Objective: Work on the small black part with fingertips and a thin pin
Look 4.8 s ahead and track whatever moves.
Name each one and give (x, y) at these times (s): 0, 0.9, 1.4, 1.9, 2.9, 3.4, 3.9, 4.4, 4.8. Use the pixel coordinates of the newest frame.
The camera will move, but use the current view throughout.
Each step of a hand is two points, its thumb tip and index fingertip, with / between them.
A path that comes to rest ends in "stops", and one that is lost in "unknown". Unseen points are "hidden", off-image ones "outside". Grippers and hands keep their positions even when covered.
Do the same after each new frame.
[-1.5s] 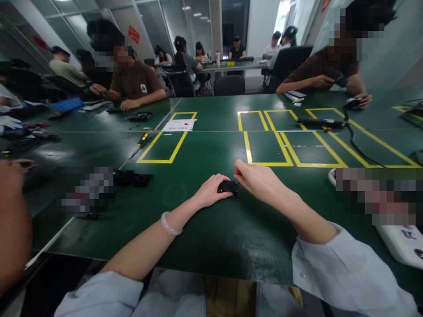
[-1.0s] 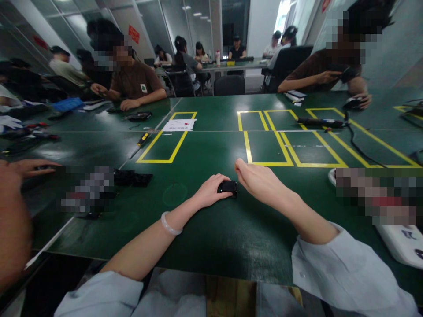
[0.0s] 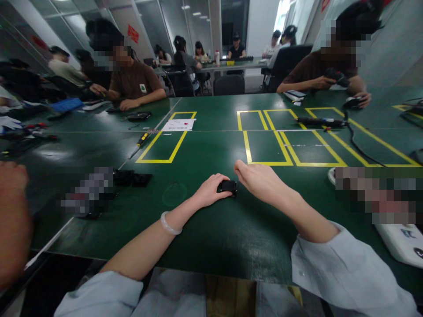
right hand: (237, 172)/(239, 173) (237, 172)/(238, 173) (237, 173)/(237, 172) (236, 172)/(236, 170) (236, 173)/(237, 173) (232, 172)/(237, 173) (229, 172)/(233, 173) (228, 173)/(233, 175) (230, 169)/(235, 172)

